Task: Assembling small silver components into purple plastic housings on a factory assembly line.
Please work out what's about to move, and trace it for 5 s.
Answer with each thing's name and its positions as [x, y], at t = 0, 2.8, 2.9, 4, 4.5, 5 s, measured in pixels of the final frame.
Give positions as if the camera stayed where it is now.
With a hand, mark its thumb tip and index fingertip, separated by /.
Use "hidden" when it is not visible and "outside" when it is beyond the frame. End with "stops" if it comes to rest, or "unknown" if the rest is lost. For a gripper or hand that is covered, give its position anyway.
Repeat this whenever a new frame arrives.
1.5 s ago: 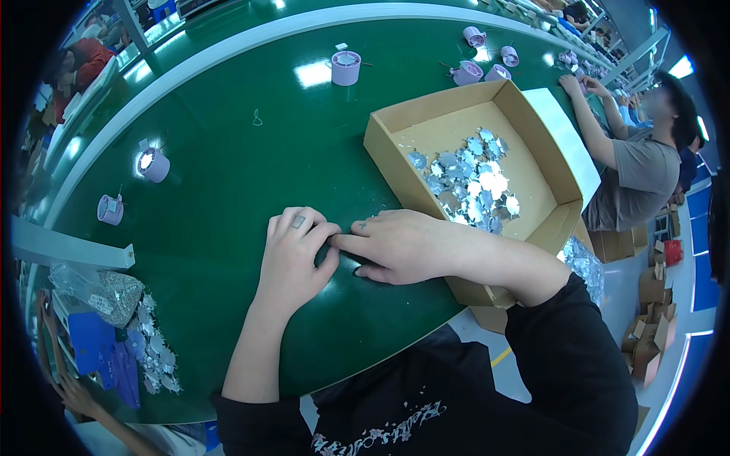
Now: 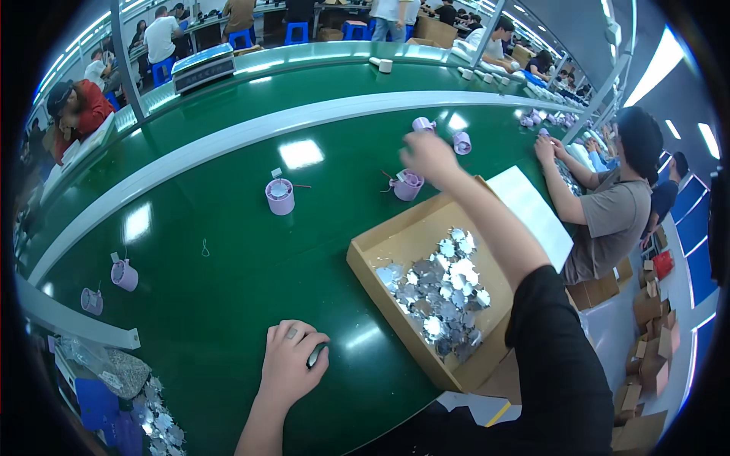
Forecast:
purple plastic housing: [435, 166] [311, 355] [310, 356] [303, 355] [302, 358] [305, 360]
left hand: [323, 350]/[325, 343] [328, 347]/[303, 306] [328, 348]/[302, 307] [328, 348]/[300, 307] [327, 350]/[305, 311] [326, 353]/[310, 311]
right hand: [407, 156]/[413, 152] [323, 336]/[307, 326] [321, 337]/[307, 327] [340, 345]/[331, 333] [333, 342]/[324, 331] unknown

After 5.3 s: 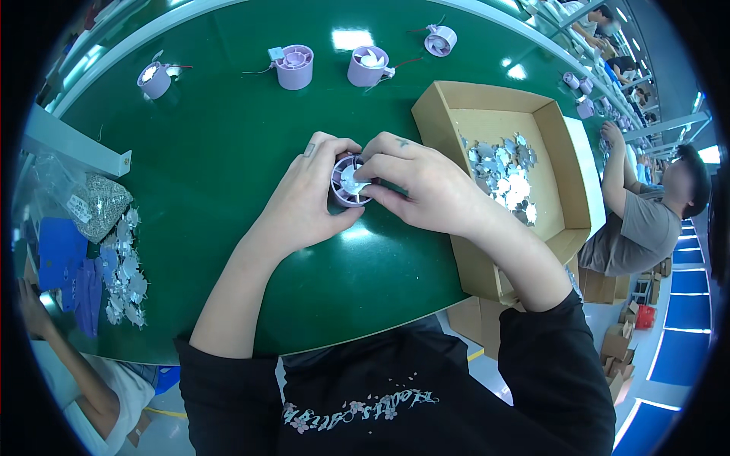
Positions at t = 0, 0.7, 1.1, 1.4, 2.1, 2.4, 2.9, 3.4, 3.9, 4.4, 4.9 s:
purple plastic housing: [350, 181] [355, 181] [328, 127] [151, 106] [136, 114] [124, 121] [124, 121] [124, 121] [124, 121] hidden hidden
purple plastic housing: [294, 67] [294, 67] [294, 67] [294, 67] [223, 89] [340, 209] stops
silver pronged disc: [352, 179] [352, 180] [311, 137] [145, 101] hidden hidden hidden hidden hidden hidden hidden
silver pronged disc: hidden hidden hidden hidden [470, 142] [501, 117] [350, 218] [338, 216] [352, 215] [337, 213] [333, 213]
left hand: [354, 208]/[352, 148] [356, 208]/[347, 147] [307, 149]/[289, 124] [152, 105]/[140, 105] [180, 85]/[177, 75] [322, 181]/[318, 153] [341, 242]/[343, 176] [356, 241]/[341, 179] stops
right hand: [370, 194]/[361, 178] [367, 197]/[363, 183] [394, 168]/[397, 156] [486, 103]/[484, 97] [464, 151]/[459, 134] [483, 123]/[482, 109] [382, 227]/[363, 210] [375, 222]/[361, 201] [382, 216]/[378, 189] [372, 222]/[369, 192] [368, 224]/[368, 197]

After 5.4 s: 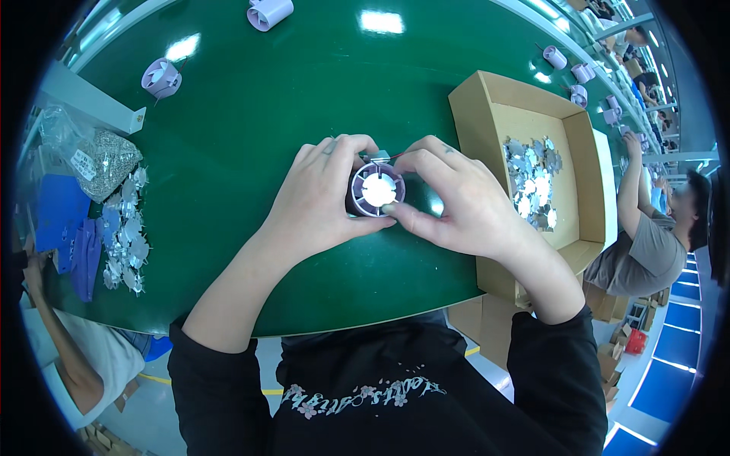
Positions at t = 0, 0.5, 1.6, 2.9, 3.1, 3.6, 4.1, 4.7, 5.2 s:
purple plastic housing: [375, 189] [368, 117] [179, 37] stops
purple plastic housing: [161, 79] [161, 79] [161, 79] [378, 150] [386, 155] [398, 164] [398, 163] [397, 165] [404, 167]
purple plastic housing: [269, 11] [269, 11] [216, 27] [162, 156] stops
silver pronged disc: [379, 189] [373, 118] [245, 20] [245, 20] [245, 20] [245, 20] [245, 20] [245, 20] hidden
silver pronged disc: hidden hidden hidden [518, 120] [483, 136] [416, 166] [418, 161] [402, 162] [412, 165]
left hand: [381, 220]/[371, 153] [382, 141]/[370, 104] [221, 43]/[219, 18] [369, 188]/[373, 149] [381, 190]/[393, 123] [395, 198]/[397, 124] [395, 197]/[398, 125] [390, 198]/[403, 131] [383, 192]/[391, 145]
right hand: [395, 205]/[402, 176] [414, 177]/[419, 158] [411, 197]/[413, 181] [501, 117]/[489, 114] [465, 127]/[447, 128] [423, 174]/[436, 145] [421, 189]/[438, 164] [417, 179]/[421, 158] [408, 197]/[405, 171]

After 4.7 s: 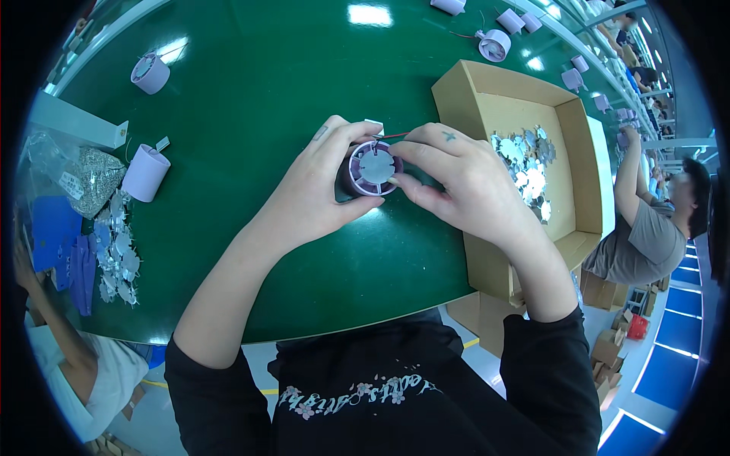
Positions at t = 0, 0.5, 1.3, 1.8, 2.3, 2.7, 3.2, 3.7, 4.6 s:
purple plastic housing: [372, 169] [365, 172] [254, 23] [232, 27] [209, 25] stops
purple plastic housing: [448, 5] [448, 5] [448, 5] [448, 5] [448, 5] outside [371, 156] [367, 157] [364, 159]
silver pronged disc: [375, 166] [385, 168] [256, 8] [230, 15] [222, 6] [222, 6] [222, 6] hidden hidden
silver pronged disc: hidden hidden [496, 148] [496, 147] [497, 141] [490, 145] [422, 151] [381, 161] [367, 157]
left hand: [372, 199]/[381, 130] [365, 194]/[368, 146] [254, 39]/[244, 15] [231, 42]/[222, 20] [337, 6]/outside [341, 4]/outside [367, 188]/[372, 124] [369, 184]/[376, 120] [370, 183]/[371, 132]
right hand: [397, 180]/[401, 157] [389, 199]/[384, 172] [509, 163]/[509, 144] [508, 162]/[509, 145] [507, 154]/[510, 138] [500, 157]/[502, 143] [456, 163]/[456, 148] [405, 182]/[392, 170] [409, 193]/[381, 161]

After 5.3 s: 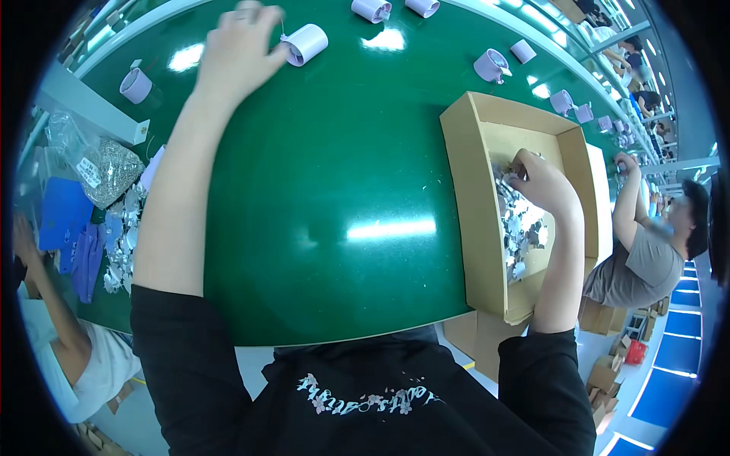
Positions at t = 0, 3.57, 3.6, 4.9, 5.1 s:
purple plastic housing: [371, 8] [293, 51] [310, 70] [371, 176] [371, 174]
silver pronged disc: hidden [528, 144] [533, 146] [384, 196] [383, 198]
left hand: [266, 45]/[263, 20] [303, 61]/[291, 22] [316, 82]/[302, 43] [371, 206]/[391, 145] [368, 206]/[401, 161]
right hand: [512, 181]/[520, 173] [535, 157]/[536, 137] [537, 157]/[538, 137] [408, 214]/[396, 198] [401, 222]/[392, 200]

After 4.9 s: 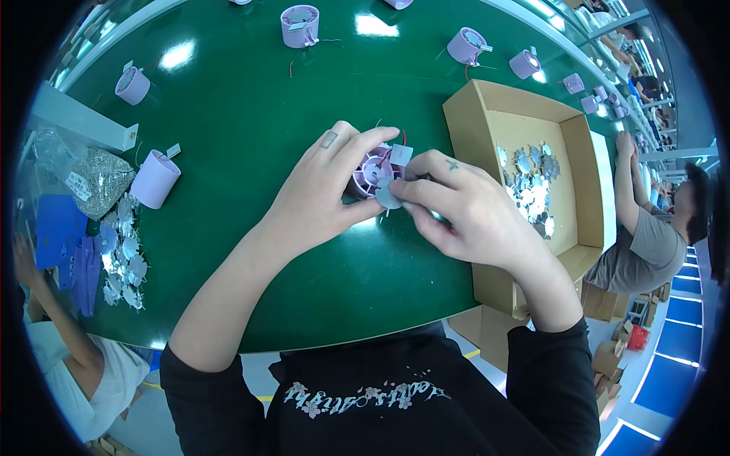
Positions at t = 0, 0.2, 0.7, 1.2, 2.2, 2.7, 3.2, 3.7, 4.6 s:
purple plastic housing: [374, 171] [374, 169] [374, 174] [372, 175] [379, 177] [379, 174] [346, 130] [217, 44] [217, 44]
purple plastic housing: outside outside outside outside outside outside outside [137, 46] hidden
purple plastic housing: [398, 2] [398, 2] [398, 2] [398, 2] [398, 2] [398, 2] [398, 2] [398, 2] outside
silver pronged disc: [389, 194] [390, 196] [388, 192] [382, 176] [383, 177] [380, 172] [346, 124] [214, 35] [214, 35]
left hand: [375, 202]/[393, 137] [371, 202]/[404, 154] [375, 203]/[397, 135] [389, 210]/[383, 126] [381, 204]/[370, 161] [382, 181]/[371, 163] [355, 149]/[342, 119] [160, 21]/[143, 21] [273, 16]/outside
right hand: [414, 210]/[401, 194] [407, 218]/[397, 196] [405, 211]/[397, 188] [388, 196]/[385, 177] [409, 174]/[402, 150] [379, 135]/[391, 144] [396, 124]/[408, 133] [398, 158]/[405, 151] [410, 165]/[422, 163]

